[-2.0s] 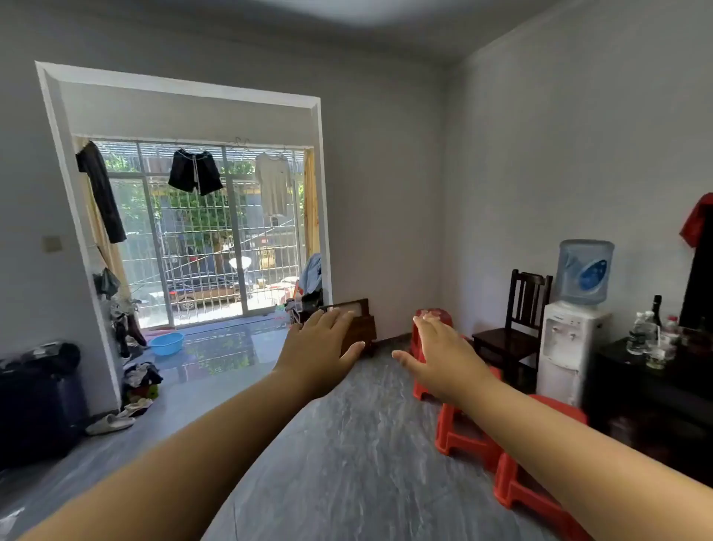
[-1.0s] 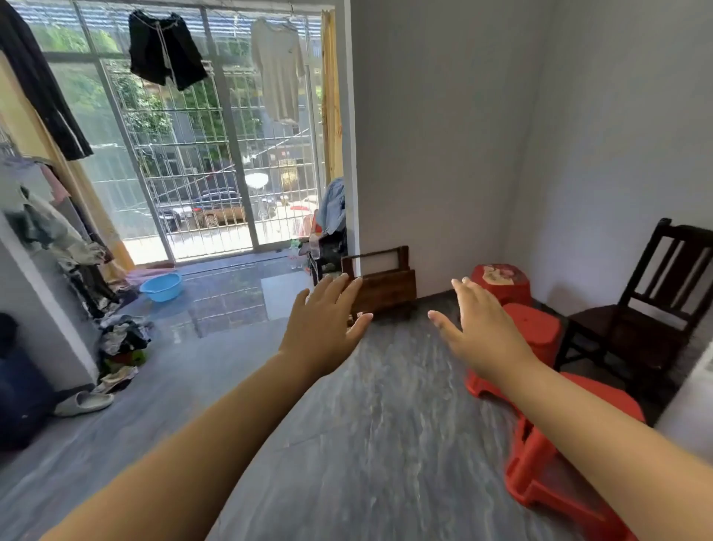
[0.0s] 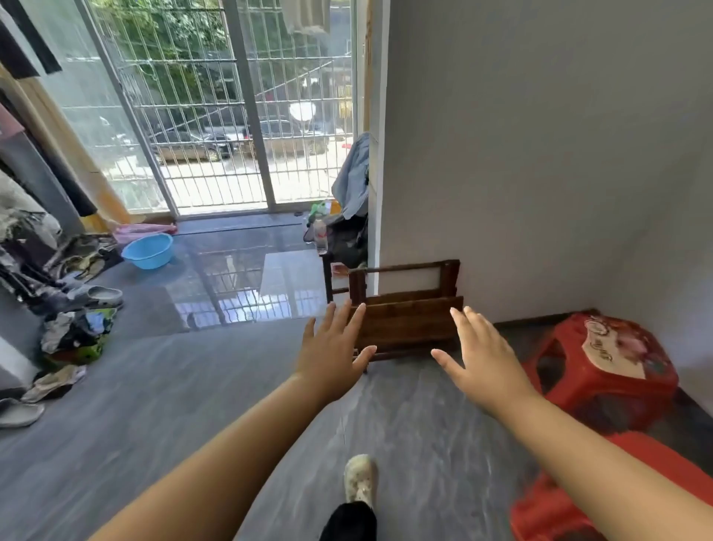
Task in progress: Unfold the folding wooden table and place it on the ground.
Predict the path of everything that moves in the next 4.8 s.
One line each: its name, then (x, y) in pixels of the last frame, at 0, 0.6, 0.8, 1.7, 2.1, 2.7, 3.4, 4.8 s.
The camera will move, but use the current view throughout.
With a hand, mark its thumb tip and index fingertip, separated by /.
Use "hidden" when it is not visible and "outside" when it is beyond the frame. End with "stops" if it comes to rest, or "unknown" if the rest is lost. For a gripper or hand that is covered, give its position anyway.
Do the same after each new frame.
folding wooden table: (405, 318) (405, 318) (405, 318) (405, 318) (404, 320) (409, 316) (407, 330) (180, 538)
left hand: (375, 340)/(362, 298) (382, 246)/(372, 230) (386, 262)/(376, 249) (388, 277)/(378, 265) (389, 296)/(380, 280) (388, 282)/(387, 277) (379, 304)/(381, 296) outside
right hand: (433, 344)/(454, 301) (401, 243)/(409, 231) (403, 255)/(408, 244) (406, 281)/(404, 270) (397, 283)/(398, 278) (416, 277)/(414, 275) (419, 300)/(412, 293) (163, 481)/(161, 481)

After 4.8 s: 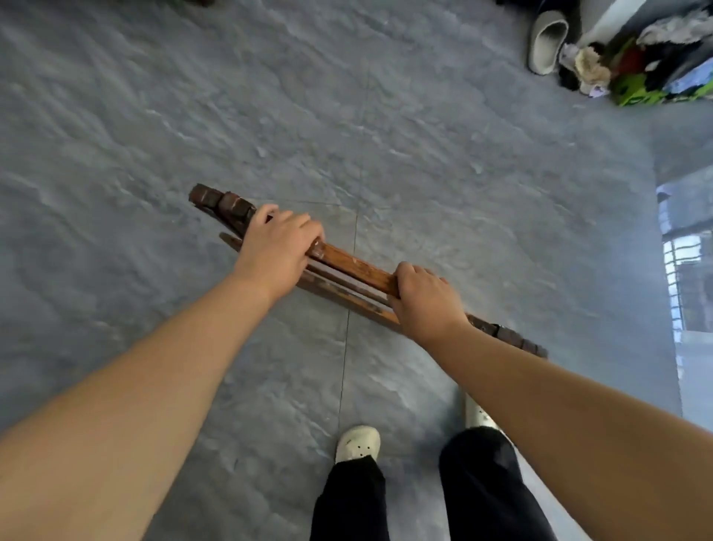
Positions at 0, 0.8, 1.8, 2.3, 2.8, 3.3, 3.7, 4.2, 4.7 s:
folding wooden table: (356, 279) (357, 259) (375, 268) (368, 295) (365, 296) (356, 293) (360, 304) (361, 312) (353, 326)
left hand: (300, 256)/(317, 243) (357, 238)/(323, 213) (363, 235)/(309, 239) (354, 262)/(300, 265) (354, 259)/(300, 264) (364, 276)/(335, 263) (380, 305)/(346, 263) (375, 290)/(347, 261) (365, 317)/(346, 280)
right hand: (392, 285)/(395, 281) (386, 261)/(397, 253) (399, 252)/(399, 268) (397, 306)/(393, 292) (392, 300)/(390, 294) (394, 304)/(382, 294) (393, 312)/(370, 291) (374, 288)/(366, 290) (367, 290)/(369, 302)

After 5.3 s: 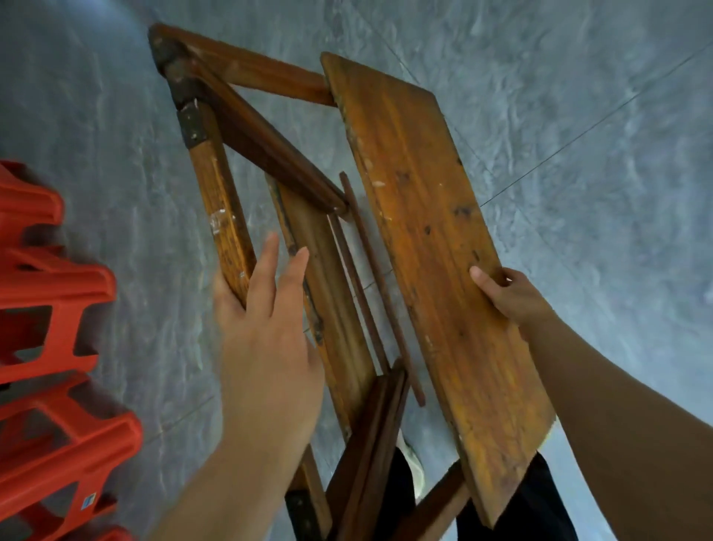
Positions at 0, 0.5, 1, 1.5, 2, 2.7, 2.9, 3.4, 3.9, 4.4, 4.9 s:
folding wooden table: (373, 296) (471, 286) (533, 266) (492, 291) (514, 275) (557, 259) (571, 260) (566, 265) (550, 267) (545, 257) (517, 273)
left hand: (287, 336)/(295, 250) (352, 290)/(319, 236) (351, 270)/(267, 200) (293, 283)/(221, 222) (340, 290)/(329, 246) (457, 171)/(490, 182) (522, 148)/(539, 139) (513, 160)/(526, 128) (500, 154)/(514, 144) (221, 397)/(227, 347) (270, 415)/(246, 355)
right hand: (469, 263)/(497, 266) (621, 210)/(677, 220) outside outside outside outside outside (504, 502)/(522, 441) outside/(532, 394) outside/(555, 391) (499, 539)/(576, 409)

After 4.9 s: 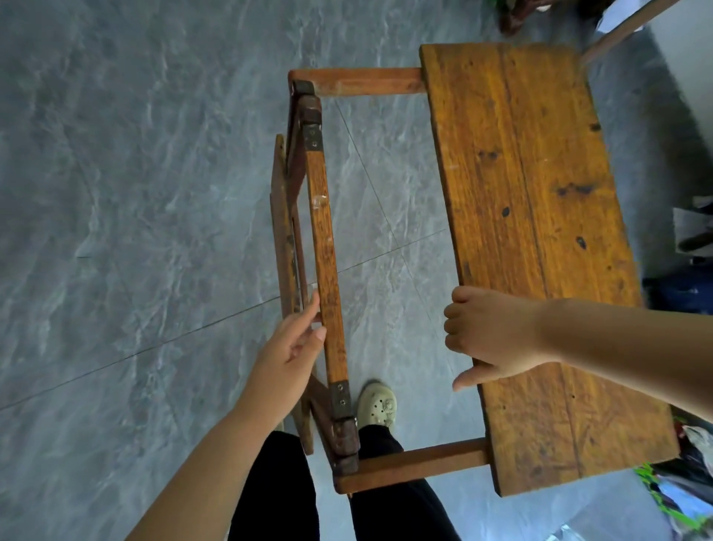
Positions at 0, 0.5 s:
left hand: (328, 327)/(322, 287) (306, 326)/(311, 309)
right hand: (444, 384)/(469, 340) (445, 363)/(493, 340)

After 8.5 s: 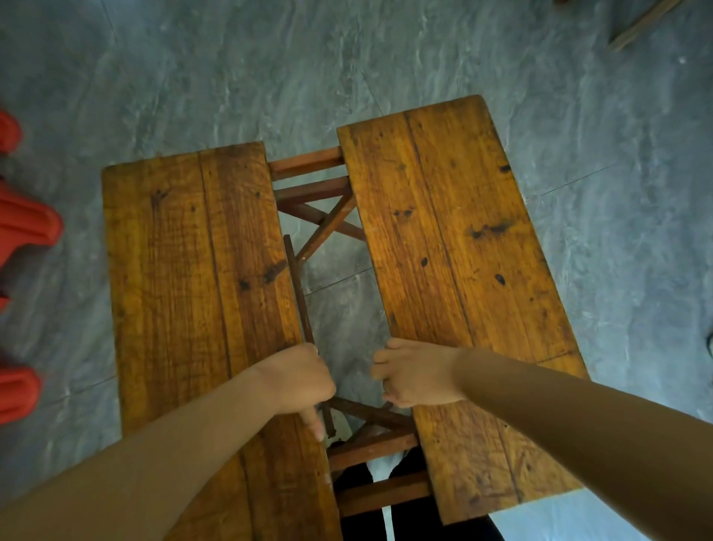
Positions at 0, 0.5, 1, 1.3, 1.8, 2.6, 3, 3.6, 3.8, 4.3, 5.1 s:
folding wooden table: (340, 329) (345, 329) (350, 329) (357, 323) (364, 318) (378, 315) (377, 317) (381, 311) (384, 304) (389, 273) (342, 231)

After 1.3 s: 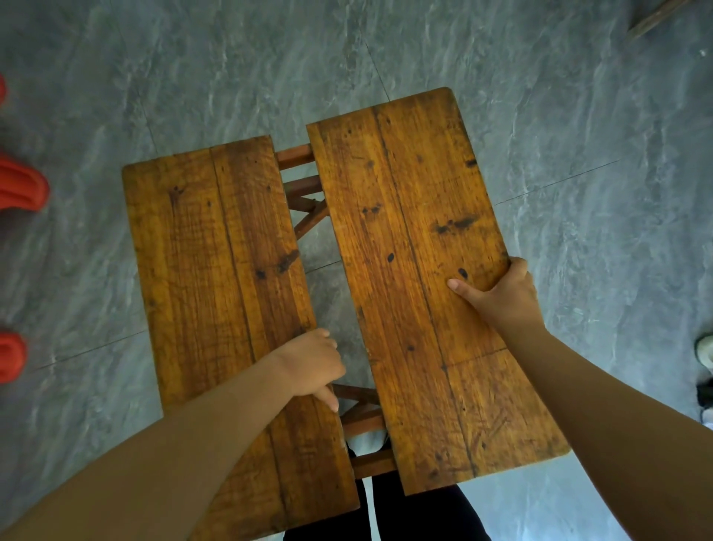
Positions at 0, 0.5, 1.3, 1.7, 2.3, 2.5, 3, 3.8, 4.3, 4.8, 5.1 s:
folding wooden table: (340, 307) (348, 302) (363, 300) (362, 302) (366, 296) (370, 290) (377, 258) (332, 211) stops
left hand: (340, 406)/(321, 372) (329, 376)/(339, 339) (233, 322)/(233, 336) (240, 321)/(236, 337) (268, 317)/(249, 324) (271, 310)/(248, 317) (278, 260)/(255, 265) (237, 233)/(219, 248) (304, 244)/(252, 196) (341, 275)/(314, 225) (363, 188)/(331, 133)
right hand: (447, 280)/(503, 261) (447, 281)/(500, 262) (446, 285)/(492, 271) (443, 287)/(485, 270) (449, 286)/(487, 253) (456, 283)/(490, 252) (463, 259)/(503, 236) (410, 190)/(443, 161) (379, 239)/(395, 174) (372, 270)/(376, 204) (404, 193)/(420, 131)

